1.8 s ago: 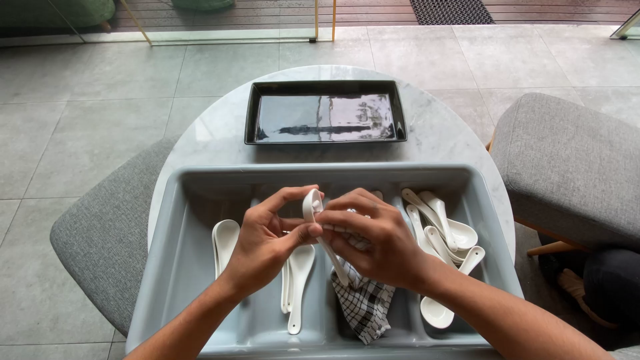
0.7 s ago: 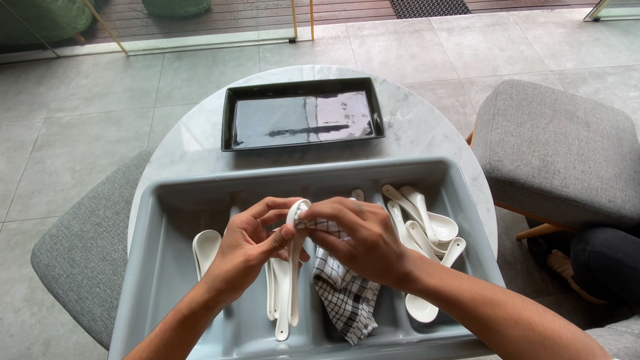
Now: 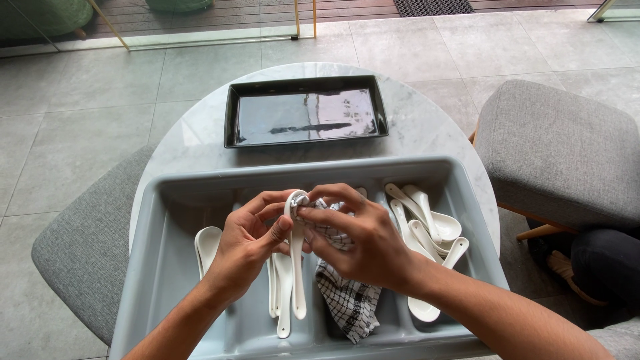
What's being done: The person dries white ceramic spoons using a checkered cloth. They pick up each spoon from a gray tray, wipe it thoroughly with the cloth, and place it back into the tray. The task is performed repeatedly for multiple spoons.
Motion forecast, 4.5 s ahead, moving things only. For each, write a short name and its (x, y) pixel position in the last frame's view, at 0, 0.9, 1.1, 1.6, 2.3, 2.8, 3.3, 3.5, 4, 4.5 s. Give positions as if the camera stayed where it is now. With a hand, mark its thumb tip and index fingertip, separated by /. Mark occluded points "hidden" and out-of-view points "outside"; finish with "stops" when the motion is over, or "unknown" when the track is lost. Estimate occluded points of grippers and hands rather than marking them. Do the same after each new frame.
white ceramic soup spoon: (296, 245) (303, 244) (293, 236) (290, 239) (296, 234) (300, 239) (305, 241) (311, 242) (309, 236) (300, 236)
black and white checkered cloth: (347, 280) (337, 274) (339, 282) (356, 248) (357, 252) (358, 252) (356, 256) (351, 267) (347, 285) (358, 267)
left hand: (290, 220)/(302, 197) (305, 230)/(314, 195) (287, 215)/(305, 187) (270, 220)/(297, 185) (271, 211)/(297, 185) (271, 218)/(298, 186) (282, 226)/(299, 189) (294, 230)/(303, 192) (311, 235)/(307, 201) (281, 222)/(290, 193)
right hand: (306, 235)/(299, 212) (324, 212)/(323, 204) (314, 267)/(315, 262) (407, 198)/(394, 183) (394, 198)/(384, 185) (396, 203)/(387, 187) (366, 203)/(363, 188) (337, 212)/(333, 200) (320, 233)/(315, 221) (354, 200)/(345, 201)

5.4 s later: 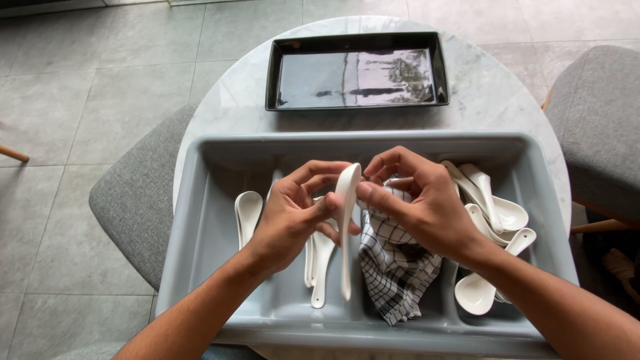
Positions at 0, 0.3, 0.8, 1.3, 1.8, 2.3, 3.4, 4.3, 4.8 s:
white ceramic soup spoon: (346, 220) (342, 220) (342, 192) (307, 179) (303, 179) (279, 170) (263, 170) (276, 170) (180, 150)
black and white checkered cloth: (396, 258) (398, 260) (402, 246) (399, 243) (393, 253) (392, 250) (397, 229) (388, 239) (356, 204)
left hand: (337, 199)/(353, 170) (341, 205)/(354, 179) (328, 178)/(353, 214) (294, 161)/(328, 188) (345, 208)/(332, 191) (323, 193)/(309, 176) (314, 187)/(298, 172) (331, 192)/(301, 185) (247, 142)/(213, 155)
right hand: (360, 191)/(365, 181) (358, 199)/(351, 179) (376, 168)/(366, 149) (367, 192)/(364, 147) (353, 204)/(340, 170) (350, 211)/(358, 194) (404, 166)/(411, 165) (370, 203)/(364, 178) (417, 165)/(409, 156)

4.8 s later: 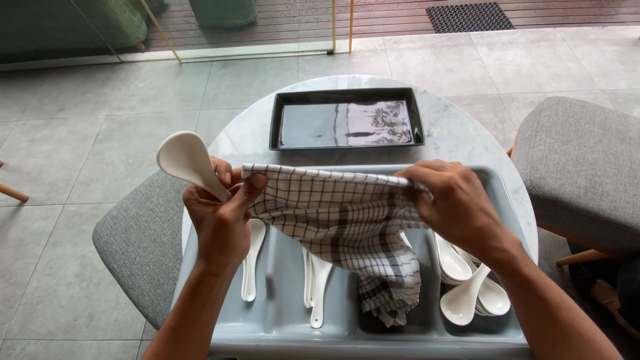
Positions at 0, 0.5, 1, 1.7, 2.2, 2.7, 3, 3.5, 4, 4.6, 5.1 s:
white ceramic soup spoon: (205, 177) (196, 187) (242, 180) (307, 205) (317, 206) (301, 203) (302, 205) (282, 198) (269, 187) (259, 184) (251, 176)
black and white checkered cloth: (355, 225) (455, 213) (379, 232) (398, 252) (405, 249) (394, 252) (394, 254) (379, 252) (378, 251) (373, 241) (378, 232)
left hand: (261, 171)/(232, 182) (257, 209)/(232, 202) (297, 186)/(291, 169) (351, 221)/(348, 215) (352, 225)/(352, 223) (334, 222)/(339, 220) (331, 210)/(337, 221) (310, 195)/(319, 194) (300, 182)/(310, 178) (285, 177)/(293, 167) (277, 170)/(281, 159)
right hand: (407, 191)/(399, 183) (589, 242)/(573, 226) (408, 173)/(427, 143) (364, 214)/(357, 210) (359, 220)/(350, 219) (363, 212)/(353, 213) (356, 224)/(346, 219) (373, 216)/(384, 215) (357, 238)/(344, 225) (372, 222)/(386, 206) (417, 192)/(423, 183)

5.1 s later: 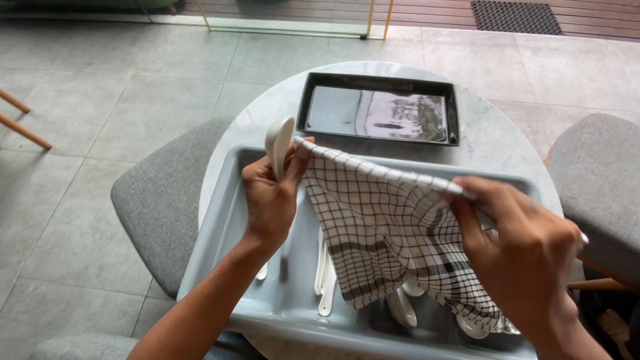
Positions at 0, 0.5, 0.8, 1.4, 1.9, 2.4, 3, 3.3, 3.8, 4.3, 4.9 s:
white ceramic soup spoon: (279, 154) (270, 149) (265, 152) (220, 174) (315, 157) (346, 195) (346, 191) (347, 194) (353, 200) (344, 192) (343, 191)
black and white checkered cloth: (405, 228) (366, 223) (421, 213) (450, 279) (411, 237) (417, 251) (411, 250) (409, 252) (406, 252) (401, 254) (400, 254)
left hand: (307, 151)/(311, 140) (288, 143)/(296, 134) (291, 145)/(297, 141) (277, 193)/(275, 196) (343, 175)/(341, 184) (375, 208)/(367, 226) (371, 211)/(377, 212) (372, 212)/(377, 211) (369, 215)/(375, 216) (368, 209)/(375, 213) (367, 207)/(373, 214)
right hand: (452, 192)/(461, 183) (442, 254)/(405, 225) (527, 157)/(531, 156) (604, 233)/(604, 236) (460, 161)/(469, 134) (387, 215)/(389, 205) (396, 206)/(389, 204) (399, 204)/(386, 206) (388, 213)/(384, 208) (390, 217)/(384, 216) (394, 216)/(385, 215)

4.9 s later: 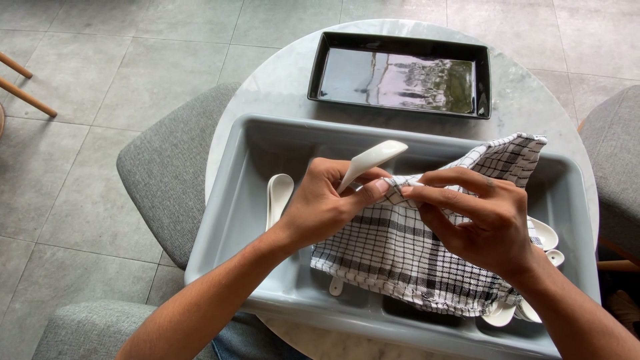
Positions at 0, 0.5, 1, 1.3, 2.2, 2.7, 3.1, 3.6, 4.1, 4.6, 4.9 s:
white ceramic soup spoon: (360, 165) (362, 171) (364, 172) (378, 188) (359, 174) (365, 216) (272, 151) (241, 157) (231, 164) (208, 131) (188, 119)
black and white checkered cloth: (422, 235) (423, 236) (425, 238) (428, 239) (429, 237) (425, 251) (391, 233) (423, 212) (411, 250) (404, 192) (381, 189)
left hand: (387, 184)/(393, 191) (393, 192)/(396, 190) (396, 196)/(398, 186) (403, 208)/(403, 187) (393, 193)/(388, 189) (374, 206)/(391, 191) (331, 150)/(331, 140) (301, 144)/(309, 150) (293, 170)/(296, 162) (261, 114)/(269, 110) (244, 106)/(245, 95)
right hand: (416, 194)/(406, 193) (409, 201)/(412, 179) (417, 190)/(425, 180) (414, 191)/(425, 187) (399, 216)/(397, 170) (406, 224)/(404, 207) (445, 191)/(428, 205) (460, 203)/(450, 191) (461, 265)/(448, 254) (440, 230)/(482, 155) (456, 201)/(451, 198)

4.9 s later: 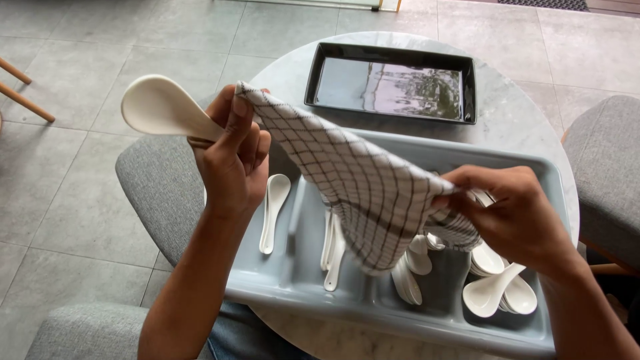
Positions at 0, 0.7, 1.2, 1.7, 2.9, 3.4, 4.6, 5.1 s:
white ceramic soup spoon: (188, 117) (180, 112) (326, 165) (344, 149) (374, 183) (375, 187) (385, 185) (377, 179)
black and white checkered cloth: (370, 185) (392, 182) (427, 220) (434, 220) (447, 209) (453, 206) (440, 214) (461, 200)
left hand: (241, 105)/(242, 95) (244, 100)/(246, 103) (382, 184)/(384, 174) (356, 178)/(360, 162) (373, 215)/(404, 159) (371, 217)/(408, 171) (383, 197)/(396, 161) (378, 189)/(402, 164)
right hand: (442, 197)/(437, 195) (478, 187)/(455, 167) (408, 202)/(398, 163) (449, 161)/(444, 149) (386, 193)/(389, 178) (380, 207)/(377, 198) (421, 156)/(418, 164) (394, 184)/(390, 154)

